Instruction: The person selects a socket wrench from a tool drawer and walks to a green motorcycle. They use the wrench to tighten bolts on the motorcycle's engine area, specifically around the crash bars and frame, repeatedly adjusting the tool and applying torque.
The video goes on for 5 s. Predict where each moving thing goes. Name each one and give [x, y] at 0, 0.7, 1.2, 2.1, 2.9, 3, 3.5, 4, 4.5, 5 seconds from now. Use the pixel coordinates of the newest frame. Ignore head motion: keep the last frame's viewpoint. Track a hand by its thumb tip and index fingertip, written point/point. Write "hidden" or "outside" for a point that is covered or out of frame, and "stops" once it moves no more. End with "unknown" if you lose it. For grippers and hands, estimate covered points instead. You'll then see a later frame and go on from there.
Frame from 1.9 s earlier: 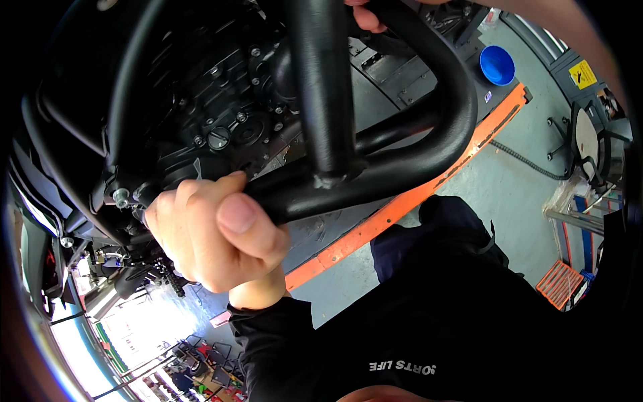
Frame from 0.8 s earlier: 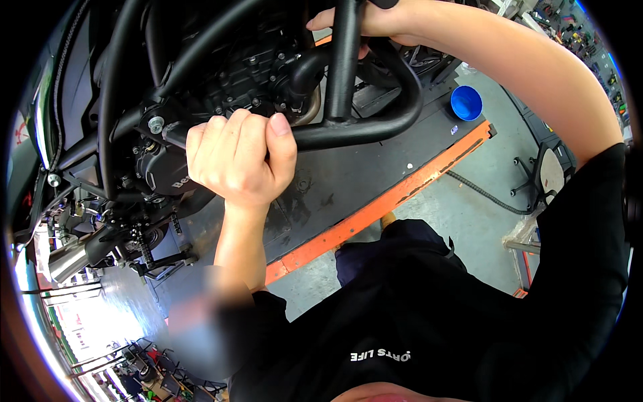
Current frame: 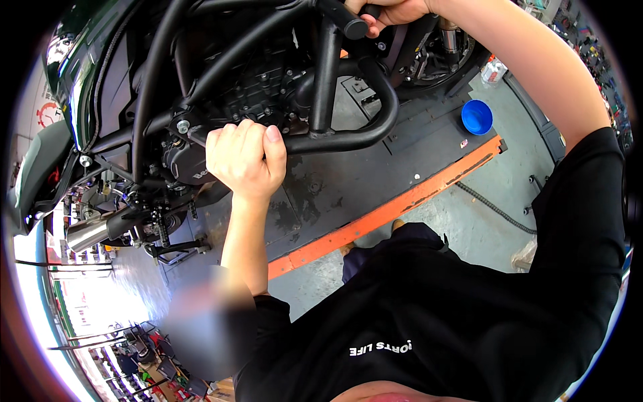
black-handled socket wrench: [372, 11] [363, 48] hidden hidden hidden hidden hidden hidden hidden hidden
left hand: [273, 122]/[263, 141] [272, 123]/[264, 145] [283, 123]/[272, 145] [277, 124]/[269, 144] [279, 124]/[269, 142] [281, 123]/[268, 143] [274, 126]/[266, 142] [275, 124]/[268, 143] [278, 125]/[270, 143] [288, 127]/[277, 139]
right hand: [342, 24]/[339, 31] [337, 50]/[336, 53] [339, 42]/[336, 43] [341, 39]/[337, 47] [350, 28]/[340, 36] [350, 26]/[343, 34] [348, 23]/[350, 28] [345, 34]/[354, 40] [350, 52]/[342, 48] [354, 34]/[352, 41]

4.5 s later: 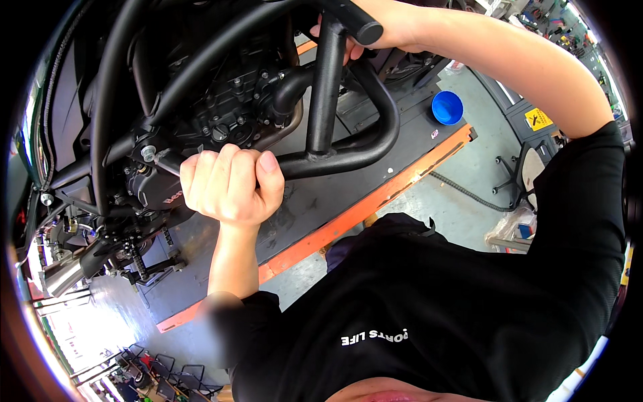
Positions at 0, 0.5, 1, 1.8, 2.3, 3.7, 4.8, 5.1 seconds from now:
left hand: [264, 143]/[253, 162] [277, 145]/[262, 158] [280, 151]/[263, 160] [261, 144]/[250, 165] [262, 143]/[250, 166] [263, 146]/[253, 164] [269, 150]/[258, 164] [263, 145]/[253, 168]
right hand: [335, 52]/[327, 47] [339, 31]/[334, 38] [317, 45]/[330, 54] [323, 33]/[323, 43] [323, 35]/[326, 45] [325, 36]/[327, 46] [325, 69]/[308, 53] [293, 75]/[311, 75]

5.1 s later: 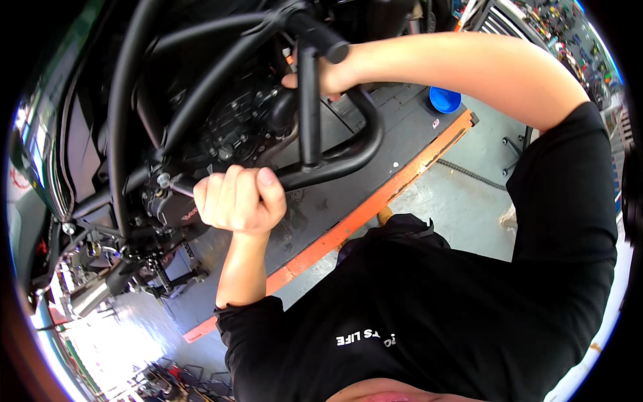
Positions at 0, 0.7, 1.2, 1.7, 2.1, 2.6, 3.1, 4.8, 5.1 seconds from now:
left hand: [263, 162]/[257, 182] [232, 181]/[234, 189] [229, 192]/[227, 198] [227, 202]/[223, 202] [231, 203]/[225, 203] [237, 200]/[228, 201] [238, 197]/[231, 198] [245, 191]/[237, 189] [253, 186]/[246, 183]
right hand: [285, 90]/[303, 86] [293, 87]/[287, 60] [295, 86]/[289, 68] [293, 83]/[283, 51] [296, 81]/[282, 58] [309, 82]/[306, 86] [300, 68]/[286, 50] [300, 73]/[301, 72] [295, 68]/[302, 85]

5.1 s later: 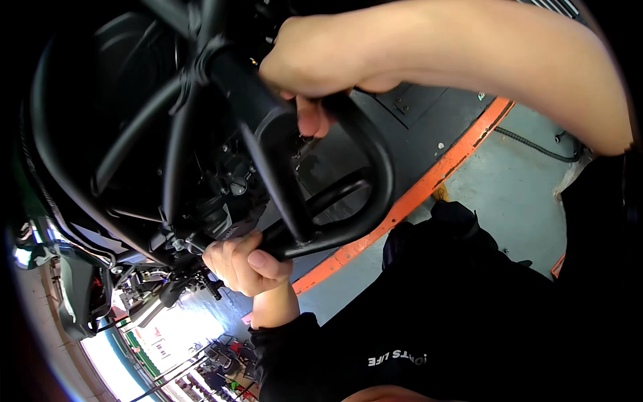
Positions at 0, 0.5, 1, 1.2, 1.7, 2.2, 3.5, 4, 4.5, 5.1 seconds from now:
black-handled socket wrench: hidden hidden [318, 92] [303, 63] [271, 67] hidden hidden hidden [261, 86] [260, 95]
left hand: [257, 246]/[255, 232] [269, 244]/[264, 228] [258, 236]/[263, 229] [255, 233]/[262, 231] [253, 236]/[258, 231] [241, 243]/[248, 233] [230, 259]/[239, 246] [239, 265]/[239, 248] [242, 269]/[239, 245] [243, 265]/[246, 250]
right hand: [273, 97]/[292, 112] [259, 113]/[300, 111] [283, 86]/[292, 98] [291, 78]/[290, 96] [269, 101]/[294, 108] [251, 124]/[294, 124] [262, 102]/[261, 107] [254, 108]/[278, 120] [286, 123]/[308, 131] [256, 86]/[288, 104]

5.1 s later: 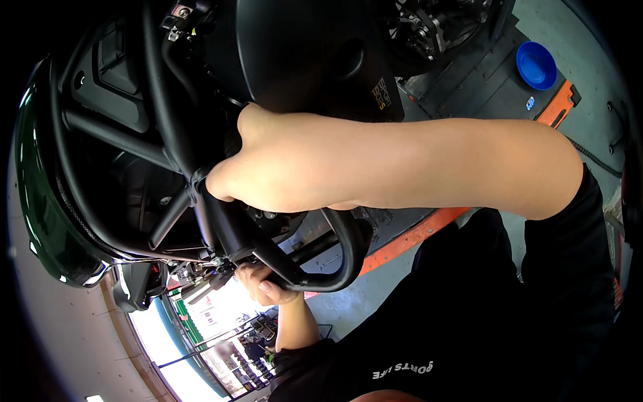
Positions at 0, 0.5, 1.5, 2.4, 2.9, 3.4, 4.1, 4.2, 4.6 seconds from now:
black-handled socket wrench: [265, 160] [268, 161] [259, 163] [252, 158] [267, 163] [240, 181] [268, 163] [266, 163] [253, 183]
right hand: [241, 190]/[280, 183] [282, 190]/[288, 154] [271, 197]/[285, 164] [256, 197]/[281, 177] [290, 192]/[299, 174] [221, 185]/[248, 187] [291, 191]/[297, 165] [290, 192]/[297, 166] [240, 194]/[266, 191]

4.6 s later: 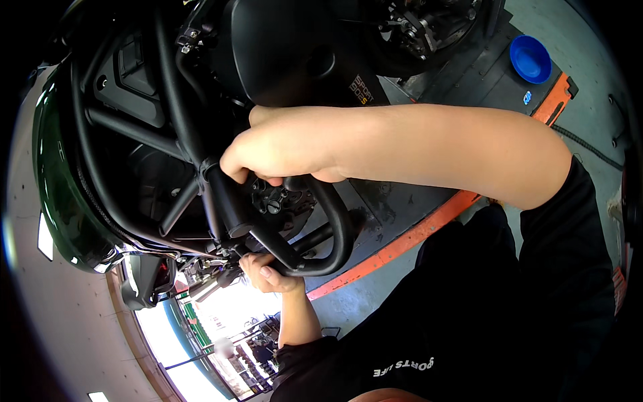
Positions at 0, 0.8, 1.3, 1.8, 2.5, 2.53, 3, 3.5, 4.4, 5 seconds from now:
black-handled socket wrench: [253, 173] [267, 155] [266, 156] [264, 156] [264, 156] [260, 157] [266, 161] [257, 156] [252, 168] [248, 163]
right hand: [242, 182]/[265, 180] [282, 187]/[293, 166] [241, 182]/[272, 182] [279, 188]/[292, 171] [269, 189]/[287, 176] [265, 191]/[283, 179] [279, 193]/[295, 167] [267, 189]/[294, 186] [242, 186]/[268, 184] [242, 177]/[270, 183]

